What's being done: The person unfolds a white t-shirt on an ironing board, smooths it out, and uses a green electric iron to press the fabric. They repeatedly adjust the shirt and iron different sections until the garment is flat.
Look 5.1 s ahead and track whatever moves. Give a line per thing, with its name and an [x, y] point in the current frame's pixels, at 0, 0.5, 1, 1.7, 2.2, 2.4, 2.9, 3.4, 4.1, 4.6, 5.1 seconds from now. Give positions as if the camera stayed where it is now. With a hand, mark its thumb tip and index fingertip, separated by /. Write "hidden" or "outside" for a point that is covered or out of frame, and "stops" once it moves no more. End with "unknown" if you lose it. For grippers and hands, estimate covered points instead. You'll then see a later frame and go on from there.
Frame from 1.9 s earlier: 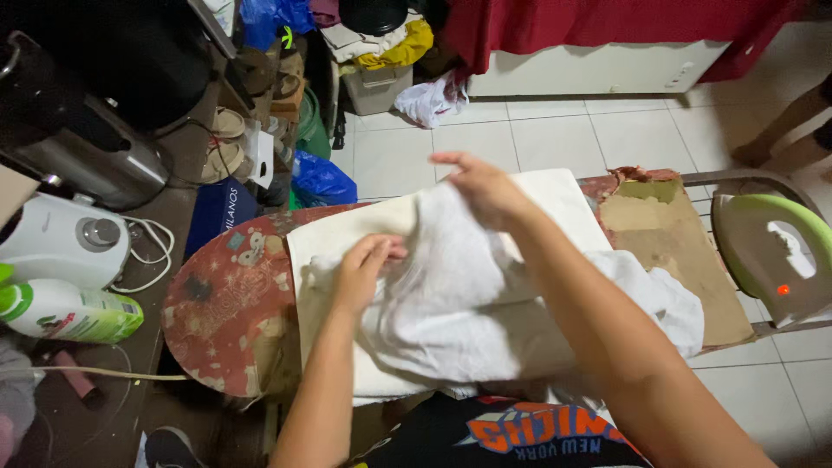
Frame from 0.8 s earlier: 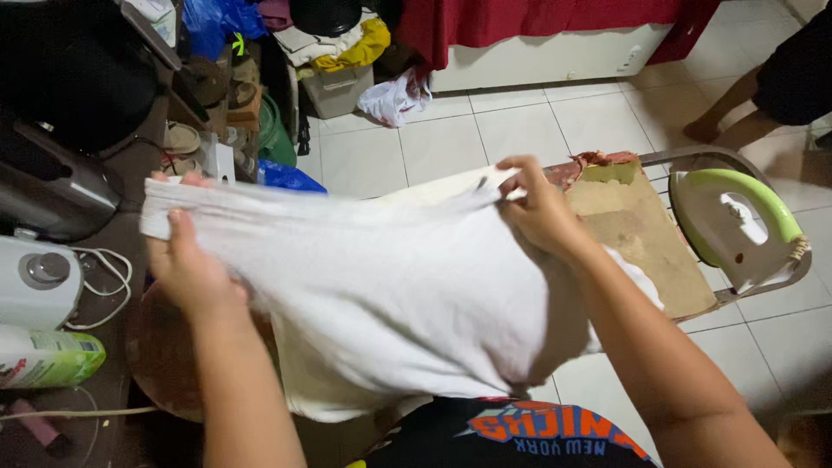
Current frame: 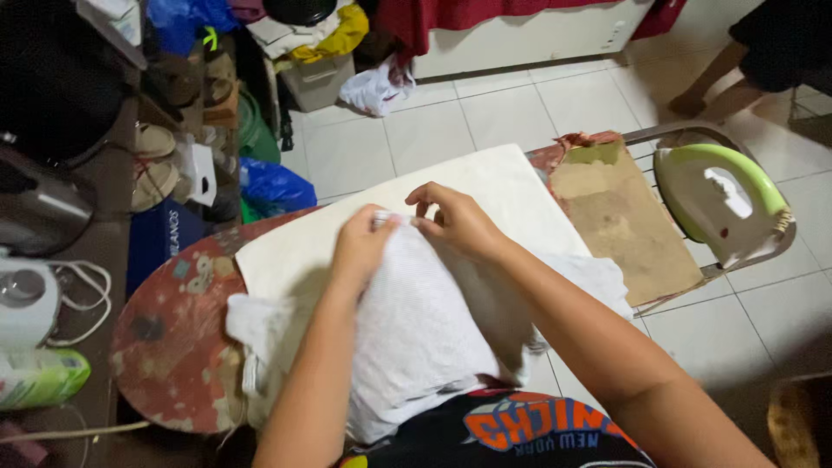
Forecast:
white sleeveless shirt: [413, 319] [414, 297] [402, 306] [405, 298] [410, 303] [407, 305] [395, 306] [377, 327] [373, 335] [376, 332] [404, 325]
left hand: [395, 219]/[390, 220] [273, 227]/[269, 231] [287, 245]/[287, 242] [304, 244]/[290, 244] [386, 262]/[382, 242] [369, 259]/[355, 231] [331, 266]/[314, 239] [270, 333]/[250, 312] [155, 403]/[142, 395] [230, 332]/[211, 319] [361, 257]/[347, 232]
right hand: [416, 225]/[412, 204] [599, 211]/[601, 208] [524, 157]/[532, 146] [490, 153]/[506, 136] [412, 249]/[401, 222] [417, 247]/[409, 214] [454, 193]/[450, 168] [378, 263]/[363, 234] [377, 263]/[364, 236] [379, 264]/[366, 236] [433, 263]/[434, 239]

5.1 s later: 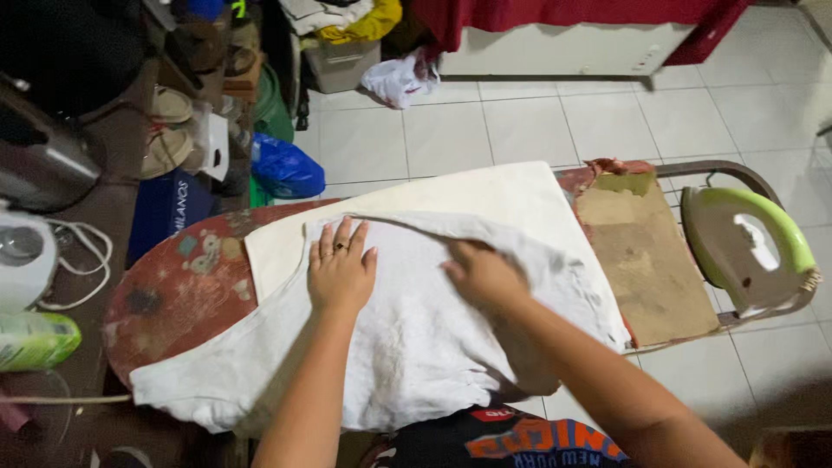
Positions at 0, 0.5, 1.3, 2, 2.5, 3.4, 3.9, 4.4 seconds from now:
white sleeveless shirt: [410, 325] [406, 300] [429, 285] [431, 283] [426, 284] stops
left hand: [374, 251]/[362, 222] [337, 227]/[309, 205] [345, 199]/[327, 187] [364, 195]/[359, 186] [354, 190]/[342, 182] [437, 236]/[434, 207] [421, 225]/[416, 192] [418, 216]/[405, 185]
right hand: [447, 265]/[450, 240] [515, 175]/[530, 148] [598, 171]/[611, 175] [561, 167]/[560, 151] [561, 152]/[564, 147] [473, 220]/[473, 188] [556, 161]/[557, 153] [559, 152]/[572, 140]

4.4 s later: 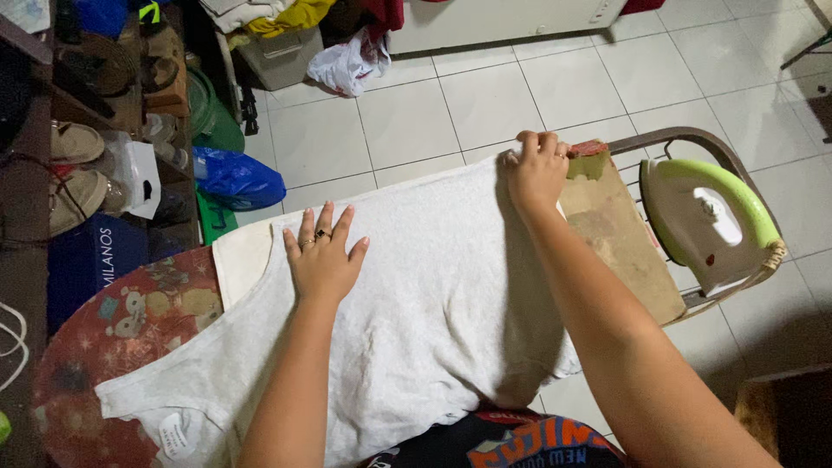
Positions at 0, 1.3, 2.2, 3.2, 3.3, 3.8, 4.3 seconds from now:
white sleeveless shirt: [383, 319] [405, 308] [359, 332] [374, 344] [375, 343] [369, 344] [356, 358]
left hand: [364, 240]/[347, 208] [352, 231]/[339, 202] [278, 319]/[254, 288] [373, 319]/[339, 276] [374, 323]/[338, 277] [370, 317]/[340, 300] [351, 388]/[356, 355]
right hand: [510, 154]/[521, 140] [482, 194]/[483, 158] [438, 216]/[434, 179] [528, 275]/[533, 248] [536, 289]/[547, 273] [477, 385]/[452, 391] [451, 392]/[446, 402]

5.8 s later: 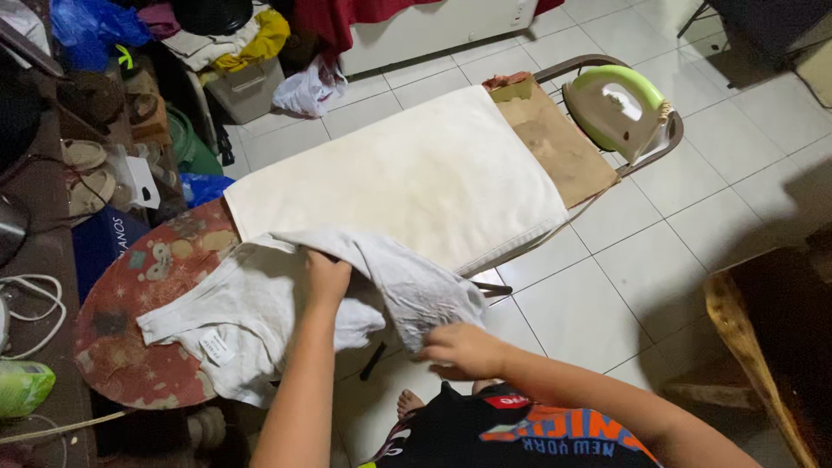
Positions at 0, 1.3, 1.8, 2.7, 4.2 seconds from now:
white sleeveless shirt: [318, 292] [381, 252] [400, 236] [393, 231] [402, 223]
left hand: [348, 252]/[321, 240] [324, 192]/[312, 171] [336, 188]/[328, 173] [312, 174]/[299, 176] [377, 169]/[352, 147]
right hand: [431, 368]/[416, 350] [486, 152]/[483, 146] [477, 174]/[468, 154] [462, 91]/[475, 89] [460, 145]/[456, 115]

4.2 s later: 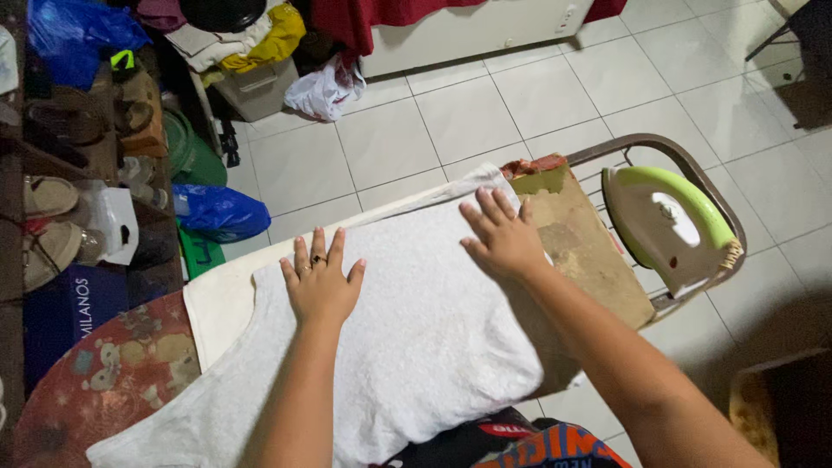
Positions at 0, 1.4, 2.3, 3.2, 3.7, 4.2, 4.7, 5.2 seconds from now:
white sleeveless shirt: [383, 331] [426, 313] [411, 341] [362, 345] [356, 343] [352, 342] [357, 349] [354, 354]
green and white electric iron: [668, 226] [671, 192] [490, 213] [502, 235] [479, 234] [436, 224] [443, 231] [387, 239]
left hand: [362, 262]/[337, 229] [432, 202]/[443, 188] [374, 275]/[361, 261] [289, 309]/[278, 303] [256, 262]/[246, 257] [254, 268]/[240, 268] [254, 268]/[240, 271] [252, 268]/[234, 272]
right hand: [464, 241]/[465, 202] [670, 183]/[679, 143] [483, 178]/[463, 152] [497, 210]/[473, 176] [473, 223]/[455, 191] [424, 215]/[406, 184] [442, 234]/[421, 204] [388, 238]/[355, 207]

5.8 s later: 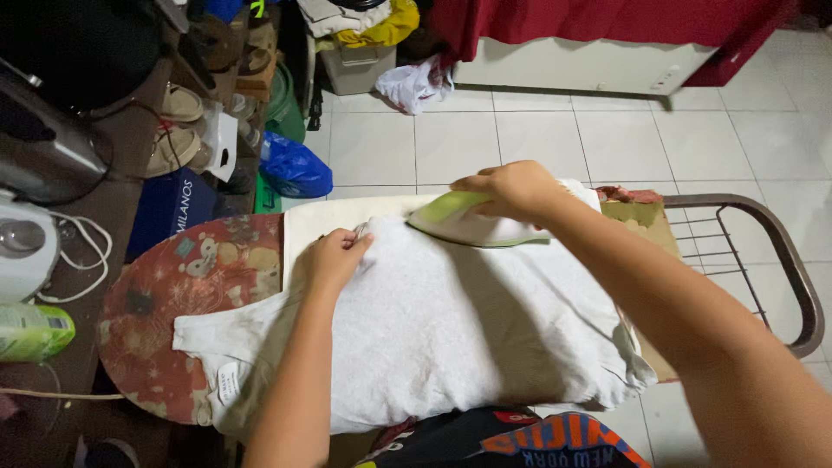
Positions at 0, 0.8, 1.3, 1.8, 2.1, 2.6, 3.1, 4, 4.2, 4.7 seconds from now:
white sleeveless shirt: [422, 325] [417, 322] [427, 326] [425, 324] [424, 325] [418, 322] [410, 317] [409, 308] [407, 319] [411, 328]
green and white electric iron: [478, 218] [481, 222] [424, 227] [434, 226] [409, 223] [420, 222] [524, 213] [584, 236] [550, 241] [410, 239]
left hand: [368, 239]/[353, 243] [345, 239]/[336, 227] [342, 257]/[327, 253] [336, 269]/[324, 271] [333, 241]/[326, 251] [339, 232]/[332, 238] [333, 231]/[326, 234] [329, 229]/[323, 233] [332, 228]/[326, 234] [332, 269]/[321, 264]
right hand: [477, 216]/[454, 186] [482, 220]/[455, 190] [418, 225]/[392, 198] [426, 225]/[405, 197] [404, 219]/[382, 192] [413, 217]/[399, 188] [522, 185]/[526, 160] [587, 225]/[579, 184] [551, 240]/[528, 210] [396, 232]/[382, 203]

